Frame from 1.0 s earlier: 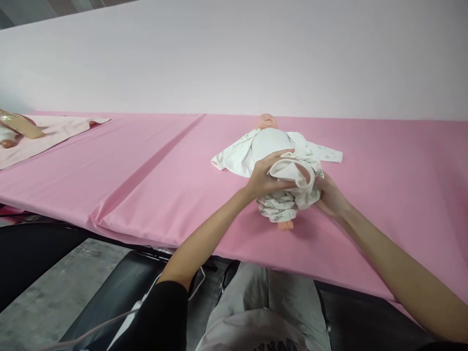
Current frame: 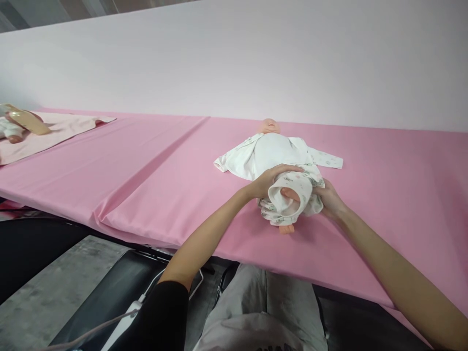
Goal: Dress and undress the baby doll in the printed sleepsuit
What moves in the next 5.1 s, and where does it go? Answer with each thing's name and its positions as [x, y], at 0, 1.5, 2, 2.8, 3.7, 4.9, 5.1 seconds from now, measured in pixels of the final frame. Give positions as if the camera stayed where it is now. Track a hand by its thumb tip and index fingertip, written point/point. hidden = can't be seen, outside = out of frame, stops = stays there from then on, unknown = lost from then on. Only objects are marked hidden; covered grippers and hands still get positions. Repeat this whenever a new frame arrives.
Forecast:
white printed baby pants: [292, 196] [289, 196] [290, 196] [292, 196] [296, 198] [302, 192] [301, 190]
left hand: [294, 192]/[305, 172] [286, 188]/[300, 174] [272, 171]/[280, 167] [280, 161]/[279, 163] [292, 181]/[281, 181] [273, 173]/[262, 179] [273, 168]/[264, 175]
right hand: [304, 190]/[302, 178] [299, 194]/[298, 178] [312, 179]/[303, 178] [310, 174]/[311, 182] [293, 179]/[304, 181] [302, 168]/[315, 169] [302, 169]/[303, 166]

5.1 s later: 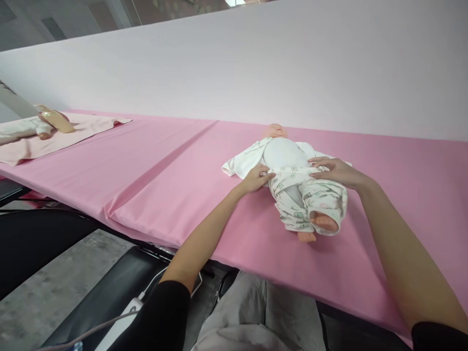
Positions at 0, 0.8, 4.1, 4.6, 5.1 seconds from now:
baby doll: [288, 166] [288, 178] [281, 177] [281, 176] [284, 180]
white printed baby pants: [306, 198] [297, 204] [279, 200] [279, 200] [285, 206]
left hand: [277, 174]/[268, 180] [267, 161]/[261, 170] [260, 169]/[256, 167] [255, 166]/[258, 163] [253, 163]/[254, 165]
right hand: [308, 177]/[310, 173] [302, 163]/[306, 171] [298, 178]/[305, 179] [304, 173]/[304, 174] [302, 169]/[305, 172]

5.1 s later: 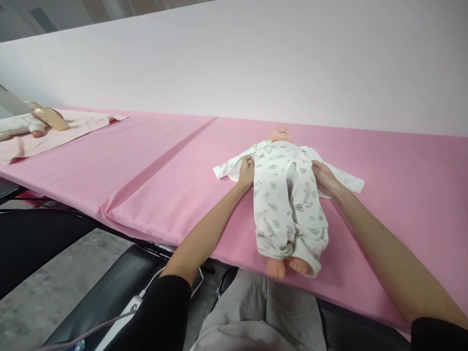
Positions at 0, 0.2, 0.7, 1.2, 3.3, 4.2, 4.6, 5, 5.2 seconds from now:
white printed baby pants: [290, 205] [290, 203] [287, 218] stops
white printed long-sleeve baby top: [282, 150] [282, 150] [283, 151] [283, 152] [279, 157] [279, 158] [283, 161] stops
right hand: [304, 166]/[307, 168] [308, 164]/[308, 166] [314, 166]/[318, 167] [316, 171]/[321, 178] [295, 149]/[293, 150] [288, 142]/[283, 142] stops

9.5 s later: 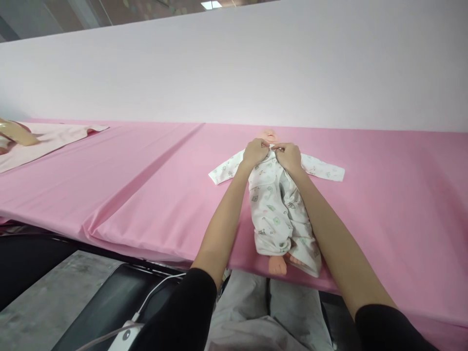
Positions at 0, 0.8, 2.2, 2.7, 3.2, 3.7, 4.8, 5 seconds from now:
white printed long-sleeve baby top: [271, 164] [272, 167] [277, 163] [277, 162] [275, 162] [276, 161] [283, 162] [282, 162]
left hand: [266, 150]/[269, 148] [270, 154]/[274, 147] [277, 153]/[279, 155] [276, 154]/[276, 153] [275, 152]/[274, 145] [270, 152]/[274, 146] [280, 167]/[283, 166] [281, 168]/[282, 164]
right hand: [279, 150]/[271, 149] [279, 151]/[272, 151] [284, 153]/[283, 153] [285, 155]/[283, 157] [279, 157]/[278, 157] [280, 155]/[281, 155] [283, 161]/[287, 163] [284, 165]/[284, 161]

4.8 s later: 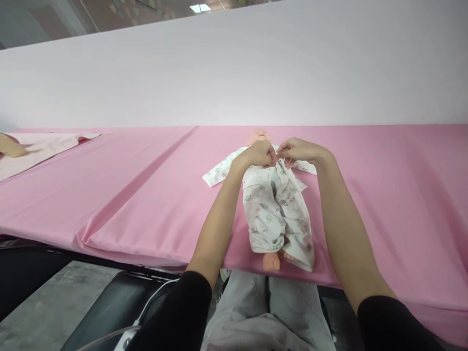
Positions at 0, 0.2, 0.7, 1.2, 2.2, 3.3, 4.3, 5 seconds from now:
left hand: [272, 166]/[275, 165] [273, 167]/[274, 163] [272, 166]/[274, 156] [274, 165]/[271, 151] [268, 169]/[271, 156] [269, 171]/[269, 172] [269, 170]/[269, 168] [273, 169]/[271, 166]
right hand: [275, 160]/[278, 162] [276, 164]/[276, 161] [275, 164]/[272, 154] [278, 166]/[270, 159] [274, 168]/[277, 161] [282, 167]/[276, 167] [278, 172]/[277, 169] [274, 167]/[270, 161]

